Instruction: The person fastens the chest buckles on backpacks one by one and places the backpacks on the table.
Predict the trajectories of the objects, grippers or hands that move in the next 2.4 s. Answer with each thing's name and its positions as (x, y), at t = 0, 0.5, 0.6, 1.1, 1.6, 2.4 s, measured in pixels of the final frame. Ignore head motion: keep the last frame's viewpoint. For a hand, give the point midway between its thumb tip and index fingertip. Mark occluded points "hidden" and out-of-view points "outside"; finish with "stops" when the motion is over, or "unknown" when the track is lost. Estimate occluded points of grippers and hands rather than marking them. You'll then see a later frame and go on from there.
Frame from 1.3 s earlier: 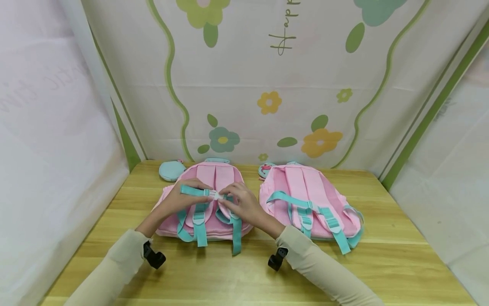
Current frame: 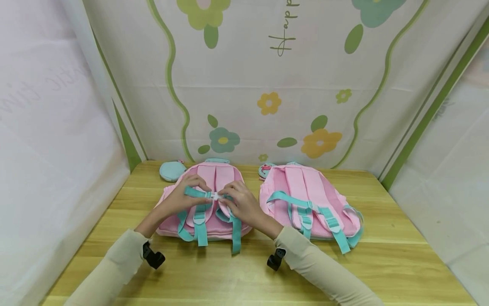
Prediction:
teal backpack chest strap with white buckle: (215, 196) (215, 197) (215, 197) (216, 197) (217, 197) (213, 207)

